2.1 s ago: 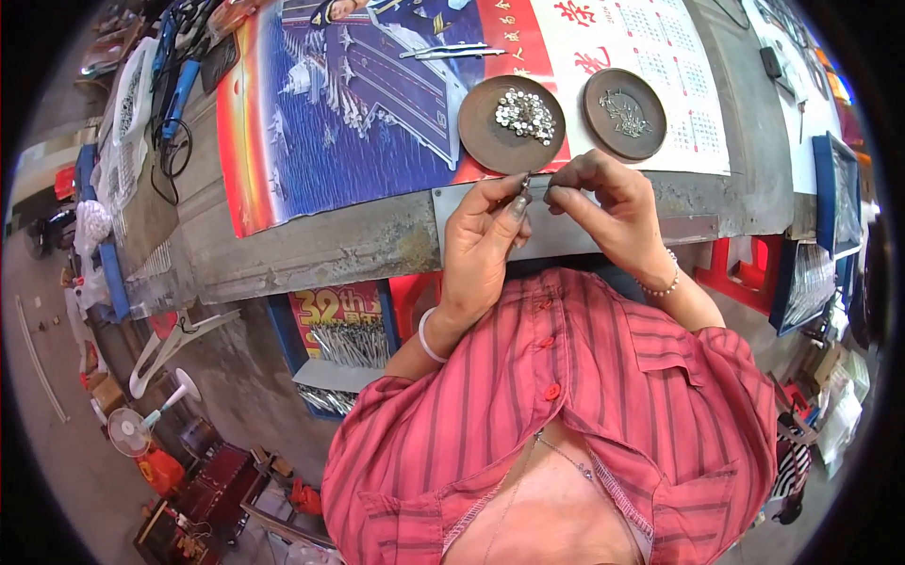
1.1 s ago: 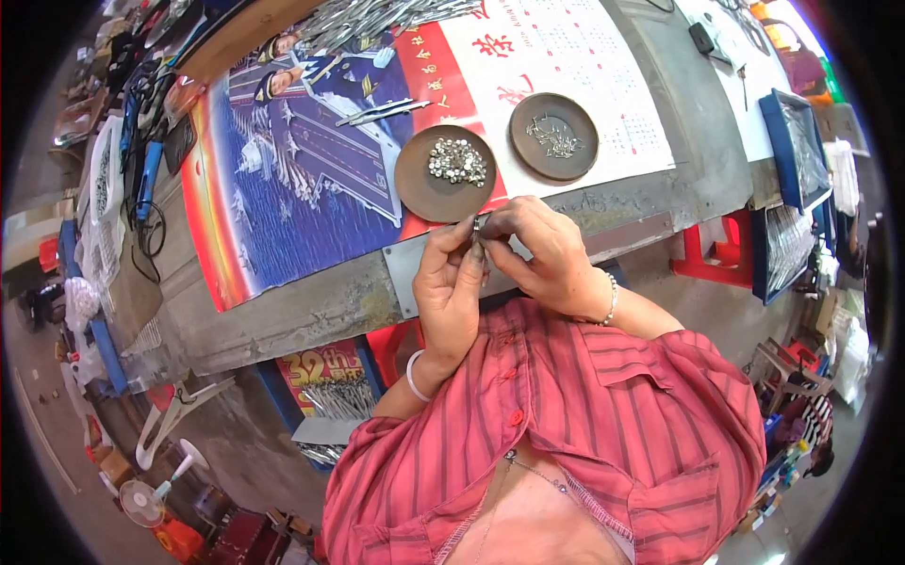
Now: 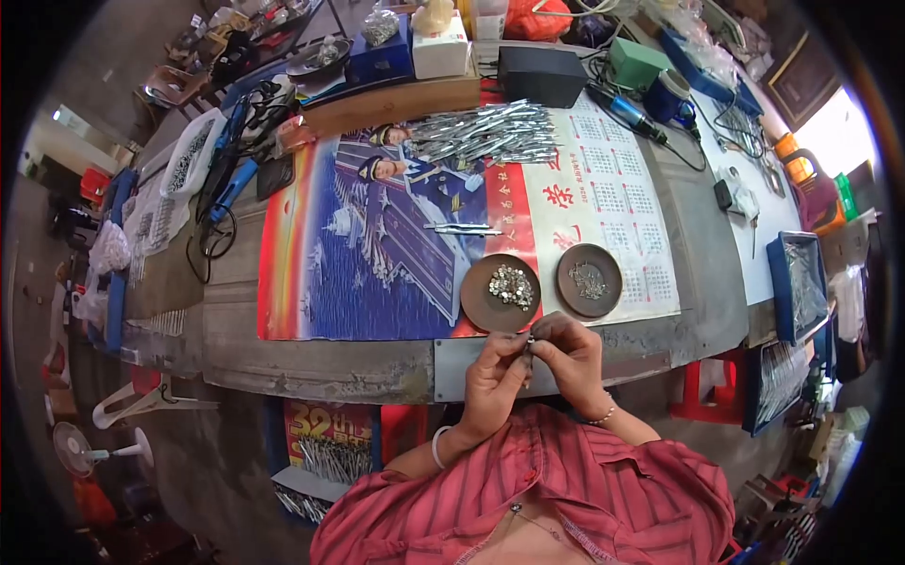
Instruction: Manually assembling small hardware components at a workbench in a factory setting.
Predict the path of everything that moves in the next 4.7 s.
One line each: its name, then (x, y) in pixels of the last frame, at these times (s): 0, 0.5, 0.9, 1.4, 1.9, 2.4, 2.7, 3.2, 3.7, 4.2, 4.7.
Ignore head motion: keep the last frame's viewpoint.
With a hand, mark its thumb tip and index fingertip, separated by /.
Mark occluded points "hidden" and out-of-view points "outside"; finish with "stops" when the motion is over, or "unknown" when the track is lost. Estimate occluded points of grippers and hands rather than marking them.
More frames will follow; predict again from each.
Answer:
slim metal rod tool: (529, 353) (527, 351) (533, 366) (518, 382) (506, 359) (536, 345) (493, 353) (522, 346) (540, 358) (520, 343) (541, 360)
left hand: (528, 362)/(531, 342) (529, 369)/(535, 346) (530, 378)/(533, 362) (525, 385)/(529, 366) (511, 365)/(517, 351) (522, 355)/(535, 346) (477, 366)/(498, 354) (504, 355)/(522, 347) (537, 367)/(543, 349) (517, 354)/(518, 334) (540, 368)/(544, 347)
right hand: (531, 347)/(539, 340) (530, 349)/(539, 353) (545, 341)/(583, 297) (539, 349)/(575, 304) (609, 336)/(613, 334) (599, 342)/(603, 341) (598, 344)/(604, 343) (597, 342)/(603, 341) (582, 346)/(594, 347) (526, 356)/(539, 347) (550, 332)/(546, 346)

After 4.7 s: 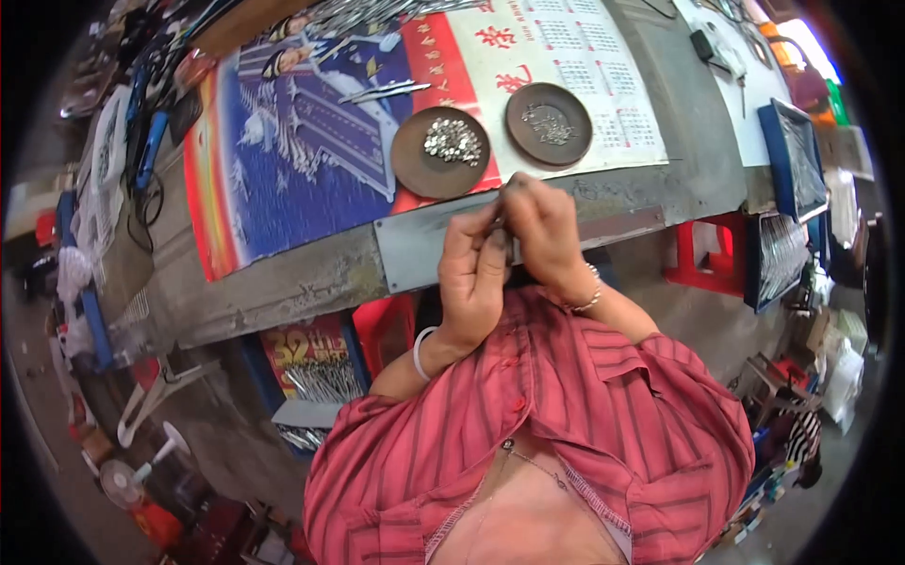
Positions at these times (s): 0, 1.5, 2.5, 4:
slim metal rod tool: (499, 225) (497, 218) (479, 258) (341, 360)
crumpled white wiping cloth: hidden hidden (273, 365) (345, 377)
left hand: (500, 236)/(500, 207) (498, 243)/(492, 206) (469, 285)/(459, 248) (345, 358)/(347, 350)
right hand: (504, 187)/(504, 206) (501, 225)/(507, 216) (493, 241)/(484, 237) (373, 356)/(371, 334)

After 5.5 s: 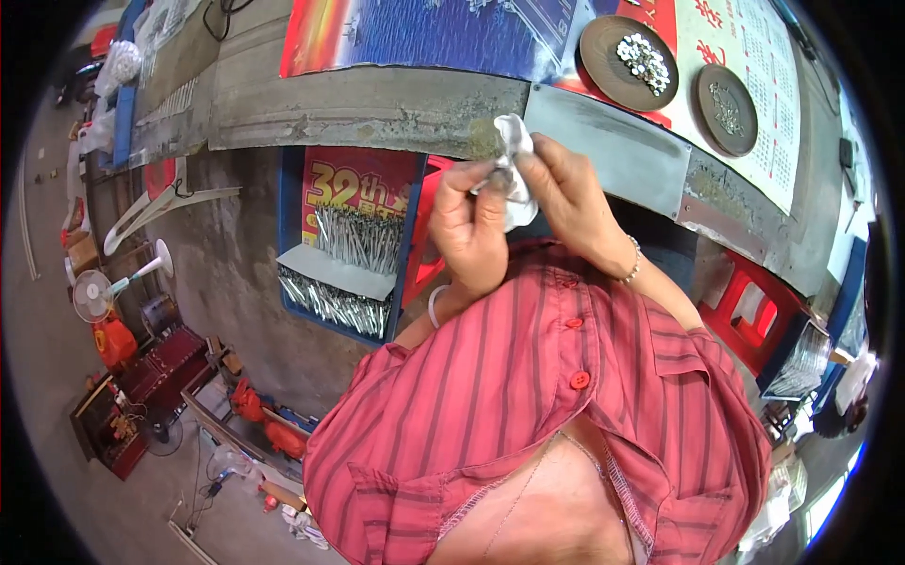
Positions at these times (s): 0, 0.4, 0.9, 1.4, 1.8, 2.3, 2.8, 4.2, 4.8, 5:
slim metal rod tool: (484, 184) (466, 187) (495, 191) (463, 178) (475, 181) hidden hidden hidden hidden hidden
crumpled white wiping cloth: (513, 171) (516, 170) (527, 177) (505, 183) (498, 208) (354, 189) hidden hidden hidden hidden
left hand: (497, 182)/(492, 172) (480, 185)/(474, 176) (509, 190)/(506, 174) (477, 181)/(478, 166) (479, 191)/(483, 181) (348, 201)/(337, 185) (389, 154)/(379, 142) outside outside outside
right hand: (517, 164)/(525, 163) (664, 146)/(571, 130) (558, 215)/(545, 154) (525, 166)/(527, 164) (495, 173)/(502, 196) (702, 152)/(588, 155) (671, 137)/(526, 116) (734, 210)/(731, 201) (721, 200)/(724, 198) (721, 199)/(725, 199)

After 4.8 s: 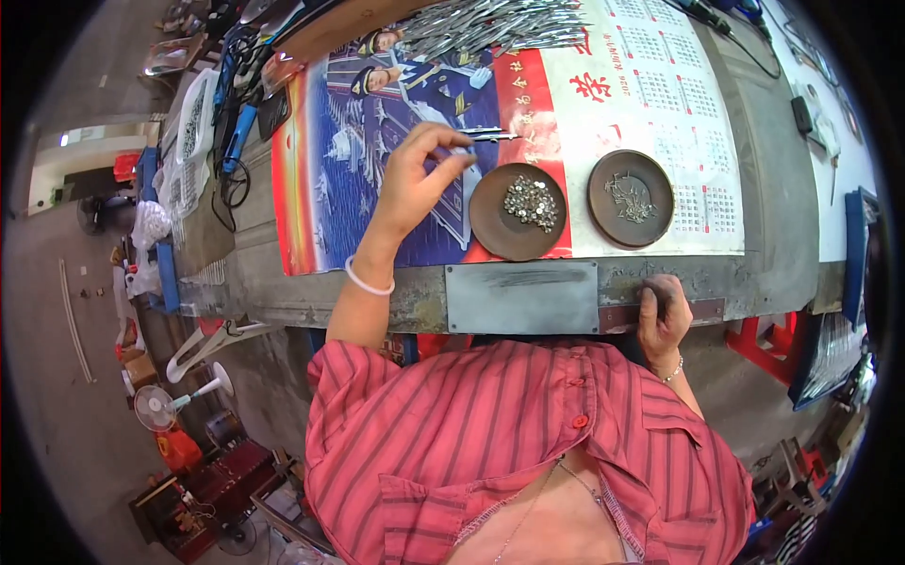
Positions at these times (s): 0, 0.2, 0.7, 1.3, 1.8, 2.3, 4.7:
slim metal rod tool: (488, 138) (491, 138) (469, 123) (461, 257) (551, 316) (541, 331) (508, 280)
left hand: (468, 159)/(465, 150) (480, 136)/(477, 116) (473, 129)/(466, 118) (472, 261)/(470, 253) (554, 325)/(553, 313) (539, 339)/(537, 332) (510, 290)/(517, 272)
right hand: (647, 289)/(649, 285) (646, 288)/(649, 287) (646, 275)/(652, 267) (644, 210)/(652, 206) (661, 182)/(661, 174) (627, 260)/(623, 247) (554, 277)/(554, 269)

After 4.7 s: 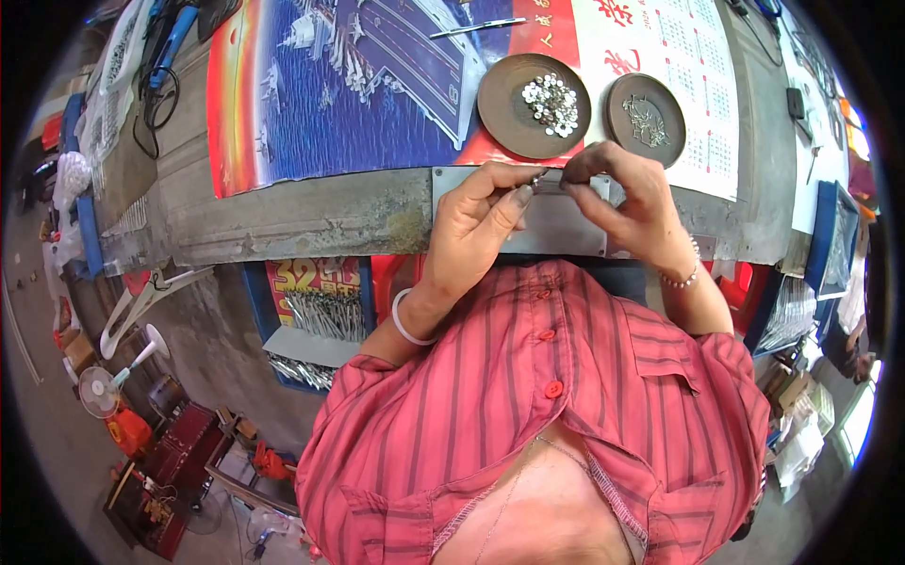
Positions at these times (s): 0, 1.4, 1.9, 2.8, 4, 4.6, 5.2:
slim metal rod tool: (520, 185) (543, 188) (537, 189) (527, 202) (514, 191) (558, 186) (566, 222)
left hand: (527, 197)/(536, 176) (541, 206)/(540, 175) (541, 211)/(538, 172) (513, 215)/(520, 194) (492, 206)/(520, 192) (543, 200)/(560, 189) (555, 242)/(566, 205)
right hand: (579, 187)/(582, 176) (548, 187)/(551, 182) (623, 116)/(631, 106) (618, 154)/(646, 126) (641, 204)/(648, 206) (632, 208)/(639, 210) (568, 231)/(583, 223)

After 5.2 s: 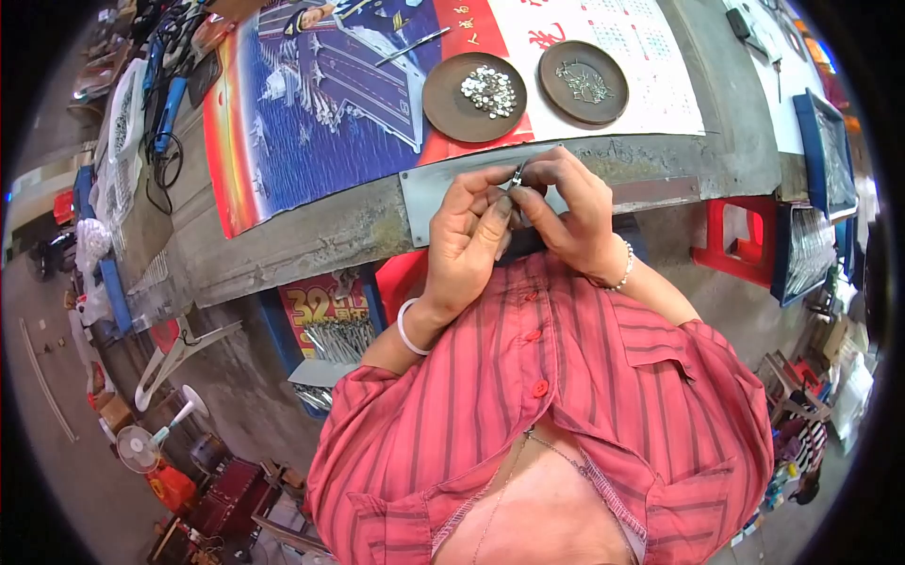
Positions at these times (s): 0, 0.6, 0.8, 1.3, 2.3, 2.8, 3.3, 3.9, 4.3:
slim metal rod tool: (512, 184) (491, 195) (495, 194) (500, 192) (485, 193) (469, 218) (311, 339) hidden hidden
left hand: (507, 203)/(508, 168) (496, 209)/(484, 178) (496, 216)/(488, 186) (500, 214)/(490, 183) (492, 214)/(482, 180) (468, 241)/(456, 205) (311, 334)/(306, 330) (295, 335)/(293, 333) (379, 95)/(371, 71)
right hand: (518, 192)/(529, 179) (485, 181)/(503, 183) (503, 172)/(504, 187) (505, 189)/(510, 187) (501, 181)/(501, 189) (477, 204)/(470, 199) (418, 250)/(423, 239) (445, 245)/(446, 233) (494, 242)/(494, 227)

